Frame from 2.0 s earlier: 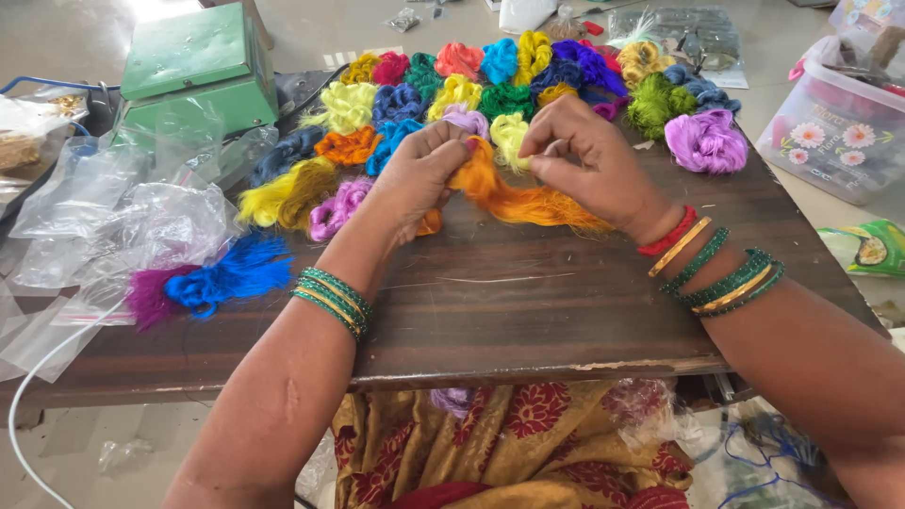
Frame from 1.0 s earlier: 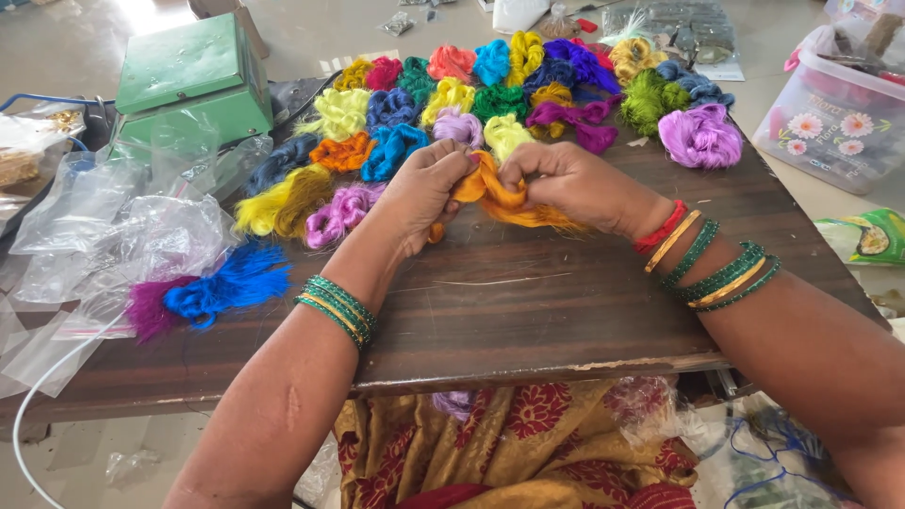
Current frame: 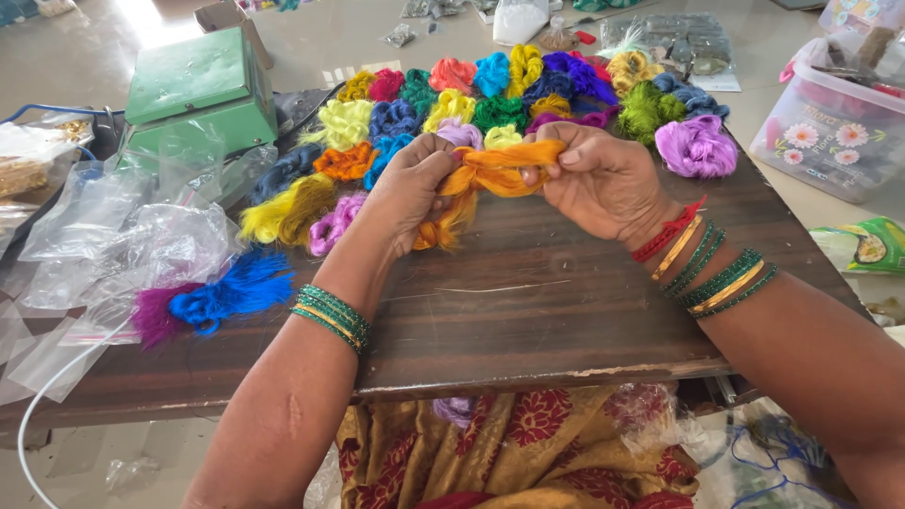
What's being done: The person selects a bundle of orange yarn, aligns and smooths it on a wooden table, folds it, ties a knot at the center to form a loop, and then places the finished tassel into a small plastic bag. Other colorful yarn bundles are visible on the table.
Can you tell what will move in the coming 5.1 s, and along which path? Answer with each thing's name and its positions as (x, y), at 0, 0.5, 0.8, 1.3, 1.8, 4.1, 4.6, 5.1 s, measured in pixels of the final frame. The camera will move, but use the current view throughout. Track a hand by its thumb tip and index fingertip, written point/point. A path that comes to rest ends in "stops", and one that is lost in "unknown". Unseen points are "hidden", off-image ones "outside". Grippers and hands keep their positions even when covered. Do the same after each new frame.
long orange yarn bundle: (488, 170) (528, 201) (599, 277) (581, 277) (569, 252) (536, 268) (560, 257) (530, 259)
left hand: (457, 151)/(457, 158) (429, 139)/(429, 146) (468, 168)/(465, 168) (476, 223)/(484, 181) (352, 276)/(341, 269) (324, 287)/(318, 270) (317, 274)/(303, 264) (316, 280)/(310, 271)
right hand: (570, 157)/(559, 158) (647, 238)/(584, 245) (708, 91)/(666, 101) (561, 196)/(533, 174) (782, 224)/(745, 140) (748, 175)/(727, 134) (416, 250)/(406, 243) (666, 180)/(646, 152)

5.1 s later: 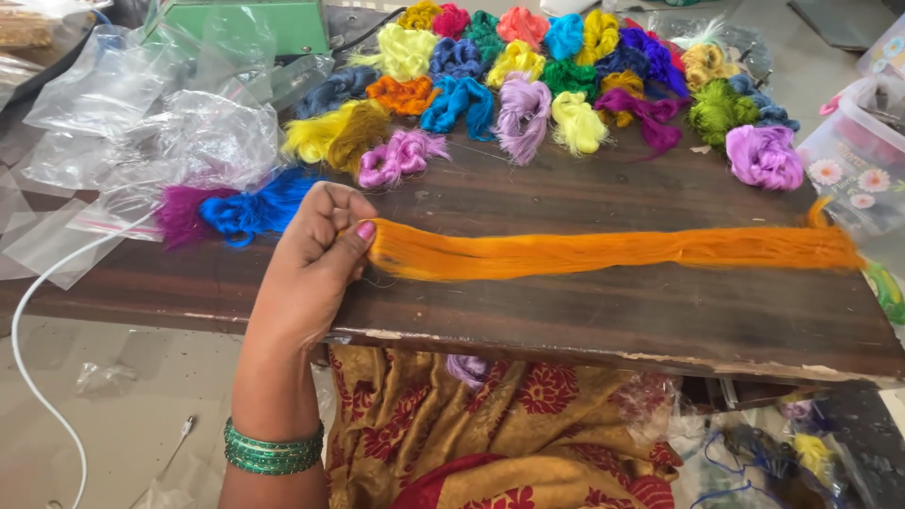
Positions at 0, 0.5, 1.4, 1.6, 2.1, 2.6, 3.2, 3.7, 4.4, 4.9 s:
long orange yarn bundle: (608, 250) (646, 244) (619, 278) (601, 281) (597, 238) (622, 282) (528, 269) (594, 315) (543, 292) (587, 270)
left hand: (371, 226)/(368, 215) (384, 230)/(381, 211) (385, 237)/(392, 218) (387, 237)/(392, 218) (366, 233)/(372, 214) (373, 228)/(379, 213) (368, 223)/(370, 210) (374, 238)/(380, 226) (376, 228)/(371, 206) (371, 240)/(374, 210)
right hand: (749, 199)/(735, 167) (415, 248)/(388, 186) unknown

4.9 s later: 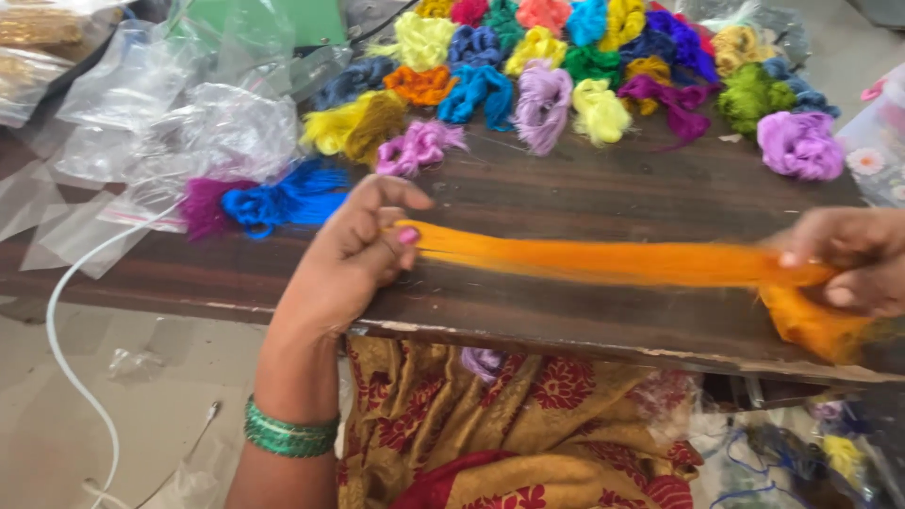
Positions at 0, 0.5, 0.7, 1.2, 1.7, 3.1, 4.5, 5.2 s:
long orange yarn bundle: (629, 263) (656, 273) (646, 270) (626, 234) (656, 274) (657, 288) (658, 275) (643, 225)
left hand: (408, 229)/(412, 200) (419, 233)/(418, 196) (425, 229)/(423, 192) (393, 219)/(393, 191) (406, 229)/(401, 191) (400, 238)/(390, 176) (407, 232)/(396, 167) (384, 209)/(392, 174)

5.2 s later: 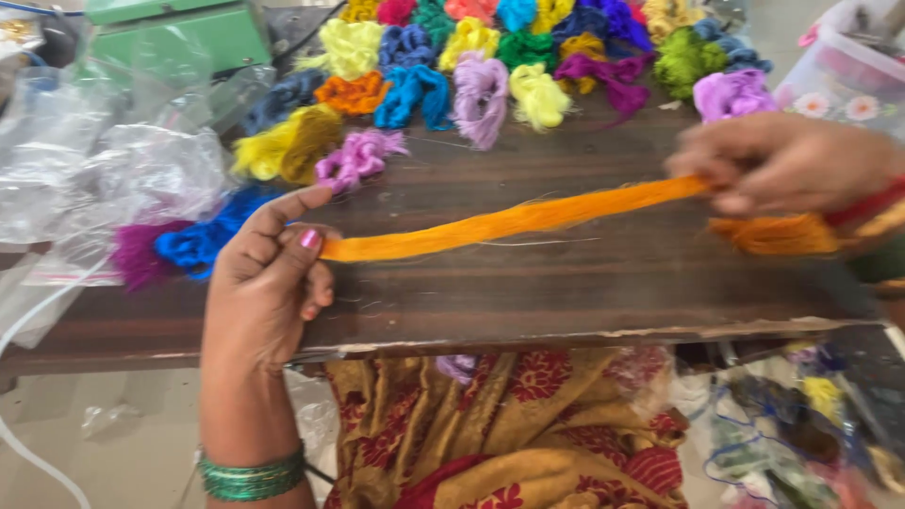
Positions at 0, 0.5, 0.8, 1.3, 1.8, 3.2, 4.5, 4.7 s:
long orange yarn bundle: (580, 208) (594, 252) (539, 255) (582, 234) (582, 261) (559, 233) (596, 220) (614, 218)
left hand: (312, 234)/(317, 195) (343, 258)/(342, 197) (356, 253)/(321, 178) (323, 238)/(317, 233) (298, 227)/(293, 221) (310, 216)/(297, 209) (359, 235)/(359, 197) (293, 217)/(279, 189)
right hand: (739, 201)/(734, 185) (861, 165)/(845, 138) (408, 228)/(378, 193) (710, 198)/(675, 173) unknown

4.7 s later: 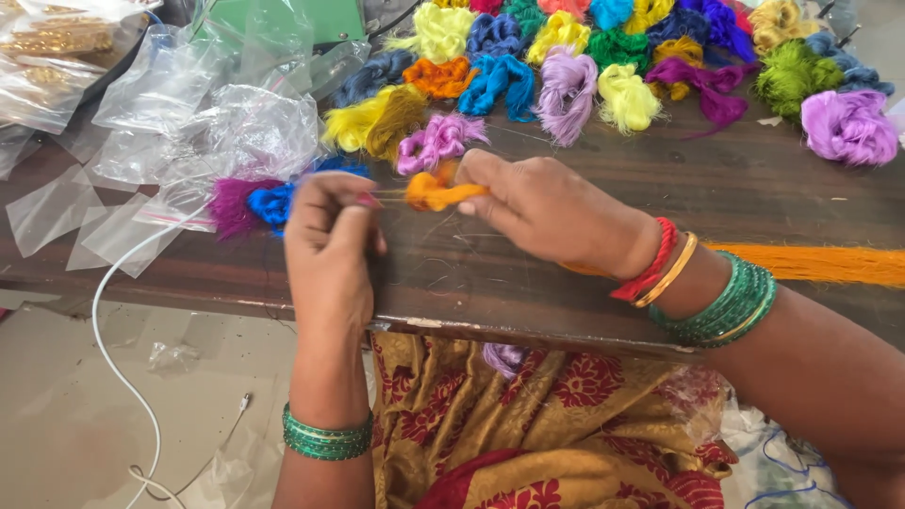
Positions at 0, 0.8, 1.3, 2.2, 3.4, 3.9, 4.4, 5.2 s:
long orange yarn bundle: (721, 257) (613, 269) (681, 260) (664, 278) (538, 266) (673, 236) (703, 287) (696, 266)
left hand: (381, 208)/(371, 180) (502, 243)/(469, 113) (446, 237)/(442, 256) (457, 253)/(447, 255) (464, 249)/(457, 240) (453, 242)/(441, 237) (459, 254)/(447, 246) (443, 253)/(432, 243)
right hand: (464, 210)/(468, 188) (471, 218)/(458, 200) (610, 231)/(587, 237) (551, 232)/(516, 180) (545, 267)/(534, 181) (882, 217)/(863, 183) outside unknown

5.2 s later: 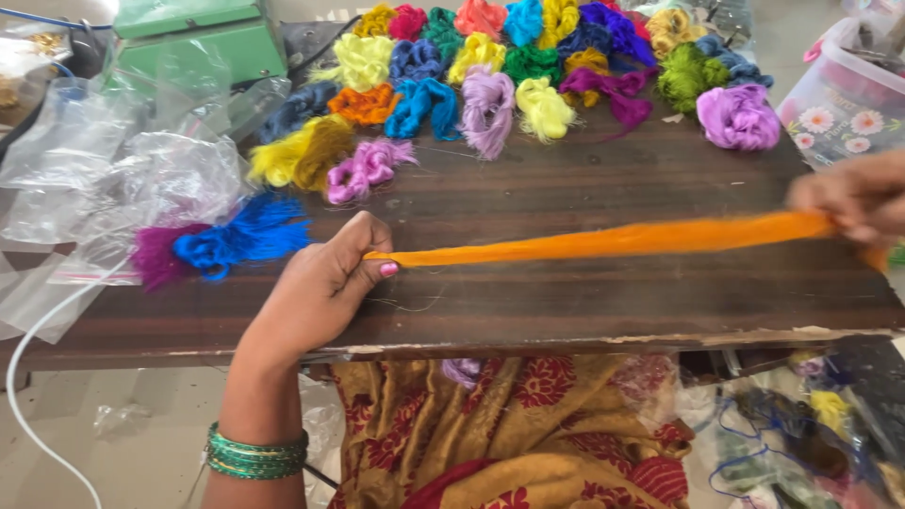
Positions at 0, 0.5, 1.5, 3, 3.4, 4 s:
long orange yarn bundle: (622, 240) (628, 273) (633, 270) (623, 247) (618, 265) (529, 242)

